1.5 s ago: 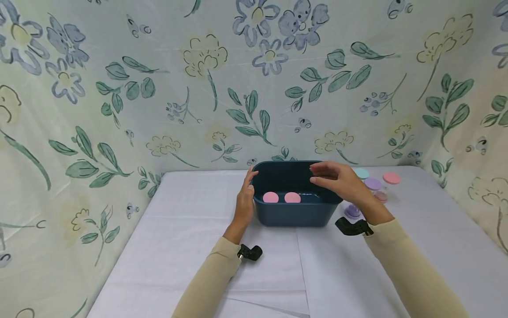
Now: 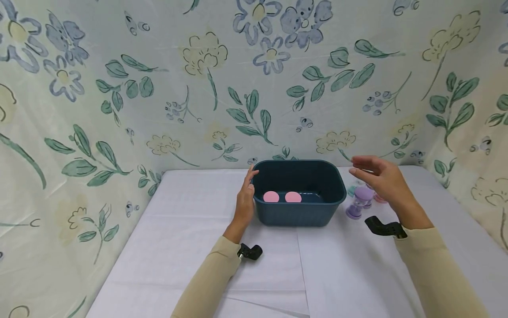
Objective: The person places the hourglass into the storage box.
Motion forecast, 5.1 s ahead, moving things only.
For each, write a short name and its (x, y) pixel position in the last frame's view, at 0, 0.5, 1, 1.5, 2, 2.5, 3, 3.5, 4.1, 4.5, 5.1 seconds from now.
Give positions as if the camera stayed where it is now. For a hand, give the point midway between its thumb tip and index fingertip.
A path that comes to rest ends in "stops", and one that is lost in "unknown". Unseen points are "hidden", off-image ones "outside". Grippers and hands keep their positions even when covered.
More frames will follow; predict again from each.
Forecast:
right hand: (359, 165) (371, 163) (384, 162) (393, 163) (398, 165) (402, 169) (403, 172) (403, 176) stops

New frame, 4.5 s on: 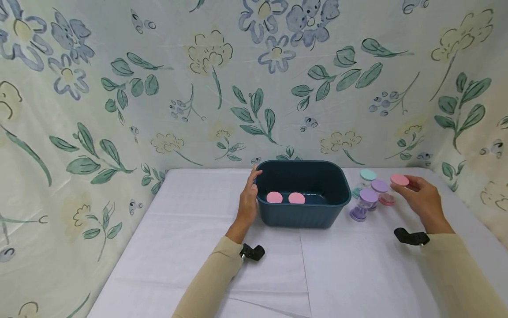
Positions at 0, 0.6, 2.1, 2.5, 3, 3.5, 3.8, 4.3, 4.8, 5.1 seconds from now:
pink hourglass: (393, 190) (394, 191) (405, 176) (400, 174) (391, 172) (378, 167) (368, 167) (355, 172) (339, 177) (332, 177)
right hand: (408, 180) (407, 180) (420, 164) (414, 160) (403, 157) (388, 152) (377, 153) (362, 157) (346, 164) (340, 166)

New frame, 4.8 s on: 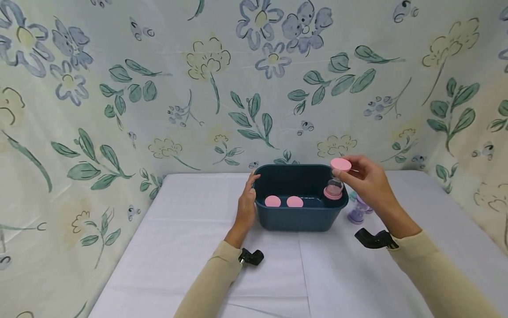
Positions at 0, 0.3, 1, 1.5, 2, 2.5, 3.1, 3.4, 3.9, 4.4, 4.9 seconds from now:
pink hourglass: (337, 178) (330, 179) (326, 185) (324, 193) (322, 198) (319, 199) (318, 199) stops
right hand: (343, 166) (336, 167) (331, 174) (330, 184) (329, 190) (325, 193) (323, 194) (323, 195) (322, 197) stops

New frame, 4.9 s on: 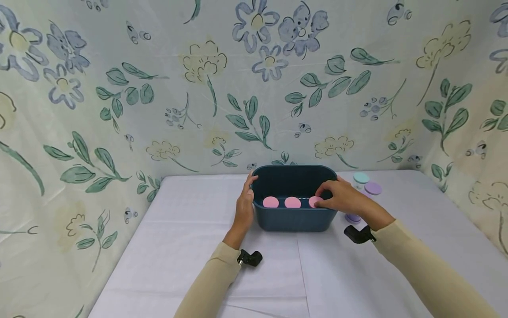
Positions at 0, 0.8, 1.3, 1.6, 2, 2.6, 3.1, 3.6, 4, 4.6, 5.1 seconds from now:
purple hourglass: (352, 217) (352, 217) (352, 217) (352, 217) (352, 217) (352, 217) (352, 217) (360, 212) (360, 211) (359, 208) (357, 208)
right hand: (320, 201) (321, 196) (335, 186) (347, 183) (361, 186) (369, 194) (368, 199) stops

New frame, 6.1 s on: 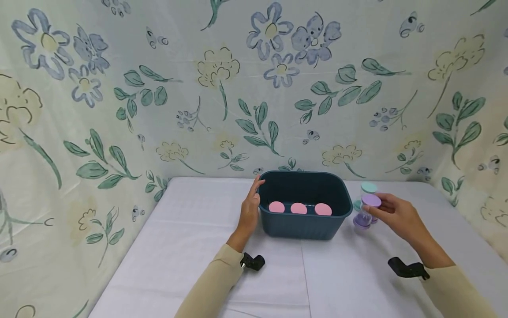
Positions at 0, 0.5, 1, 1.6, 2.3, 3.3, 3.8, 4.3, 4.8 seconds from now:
purple hourglass: (367, 213) (365, 206) (366, 199) (367, 188) (358, 177) (326, 176) (315, 175) (306, 176) (295, 179)
right hand: (375, 203) (374, 198) (375, 190) (378, 177) (365, 165) (332, 163) (320, 163) (310, 165) (299, 168)

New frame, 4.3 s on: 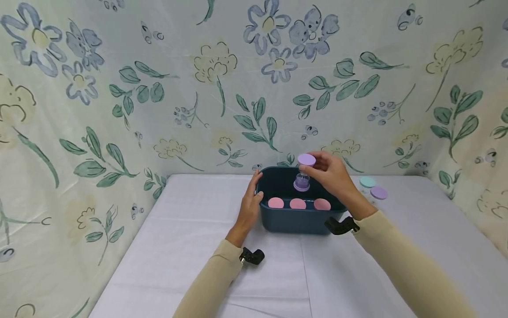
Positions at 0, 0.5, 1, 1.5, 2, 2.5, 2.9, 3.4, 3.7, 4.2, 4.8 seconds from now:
purple hourglass: (304, 172) (293, 175) (287, 177) (281, 180) (279, 184) (279, 187) (278, 189) stops
right hand: (308, 161) (297, 164) (291, 167) (285, 170) (283, 176) (282, 179) (281, 182) (282, 185) stops

